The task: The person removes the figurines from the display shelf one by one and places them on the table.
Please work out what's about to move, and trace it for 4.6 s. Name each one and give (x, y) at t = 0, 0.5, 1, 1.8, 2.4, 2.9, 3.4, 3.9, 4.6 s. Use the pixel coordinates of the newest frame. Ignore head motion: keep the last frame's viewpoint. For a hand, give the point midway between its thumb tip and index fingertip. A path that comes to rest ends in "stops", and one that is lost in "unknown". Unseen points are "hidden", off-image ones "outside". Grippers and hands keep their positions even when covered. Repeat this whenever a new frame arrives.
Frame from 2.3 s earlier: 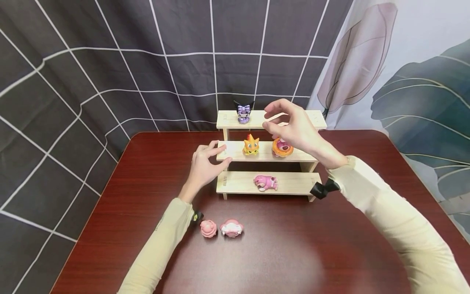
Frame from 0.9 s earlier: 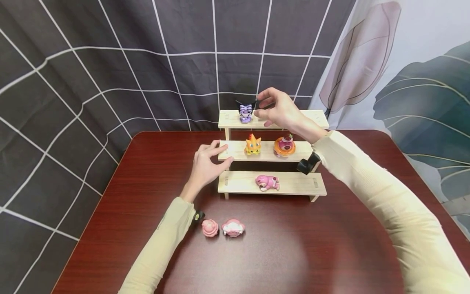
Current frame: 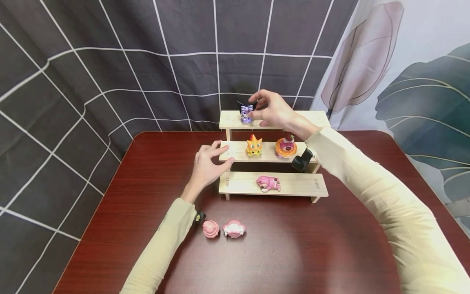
black and purple figurine with striped bow: (246, 113) (246, 113) (246, 113) (247, 113) (252, 115) (256, 117) (259, 121) (262, 125) (264, 133)
right hand: (252, 109) (250, 110) (249, 110) (250, 111) (255, 113) (258, 115) (262, 118) (265, 123) (268, 132)

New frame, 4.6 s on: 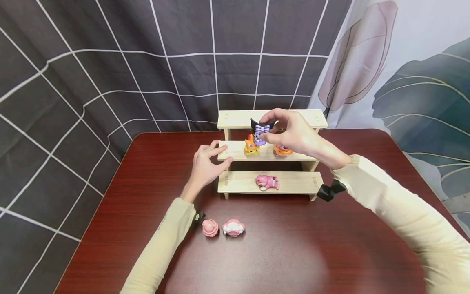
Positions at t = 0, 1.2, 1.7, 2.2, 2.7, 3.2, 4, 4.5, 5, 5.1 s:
black and purple figurine with striped bow: (261, 131) (263, 156) (264, 167) (264, 175) (263, 184) (262, 192) (261, 210) (259, 217) (257, 224) (257, 224)
right hand: (265, 131) (267, 156) (267, 167) (267, 175) (267, 184) (265, 193) (265, 211) (263, 219) (262, 225) (262, 226)

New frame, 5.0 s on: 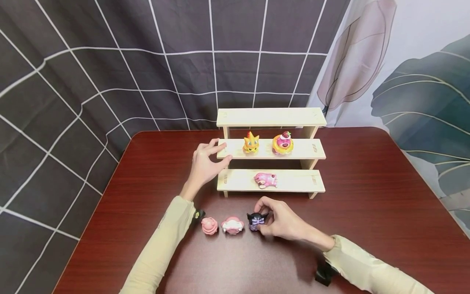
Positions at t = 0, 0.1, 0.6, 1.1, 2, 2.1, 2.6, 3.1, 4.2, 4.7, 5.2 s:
right hand: (261, 222) (261, 223) (260, 226) (258, 226) (259, 226) (259, 226) (259, 226) (257, 226) (262, 220) (282, 182) (297, 147)

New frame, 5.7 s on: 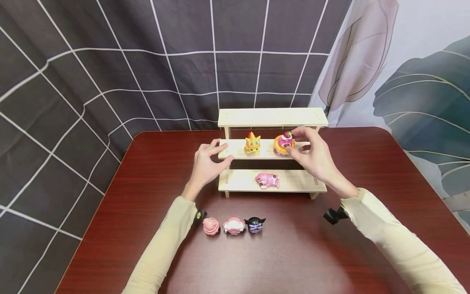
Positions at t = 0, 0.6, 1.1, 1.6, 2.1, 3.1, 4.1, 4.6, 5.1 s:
pink bear on orange tart figurine: (284, 144) (284, 144) (284, 144) (285, 144) (285, 145) (286, 156) (287, 170) (286, 179) (284, 187)
right hand: (295, 142) (289, 140) (288, 140) (289, 141) (288, 143) (291, 154) (291, 169) (290, 179) (288, 186)

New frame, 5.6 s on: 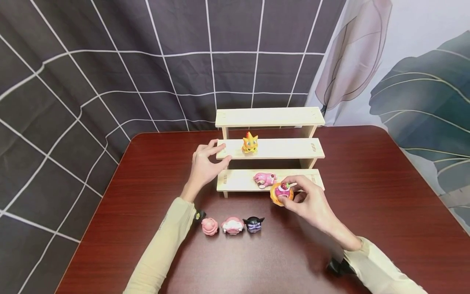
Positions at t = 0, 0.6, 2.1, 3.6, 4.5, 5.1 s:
pink bear on orange tart figurine: (282, 194) (279, 202) (276, 218) stops
right hand: (285, 193) (283, 201) (280, 218) (291, 211) (281, 174) (271, 153)

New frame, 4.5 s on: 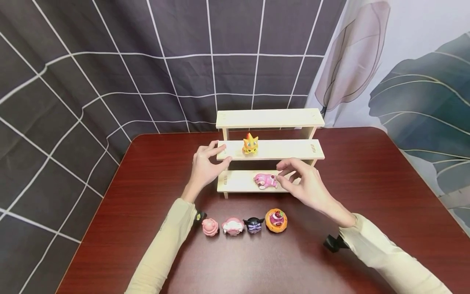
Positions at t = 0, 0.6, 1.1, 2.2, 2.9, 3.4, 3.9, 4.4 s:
right hand: (281, 174) (271, 154) (265, 147) (256, 142) (253, 142) (252, 143) (255, 144) (259, 148)

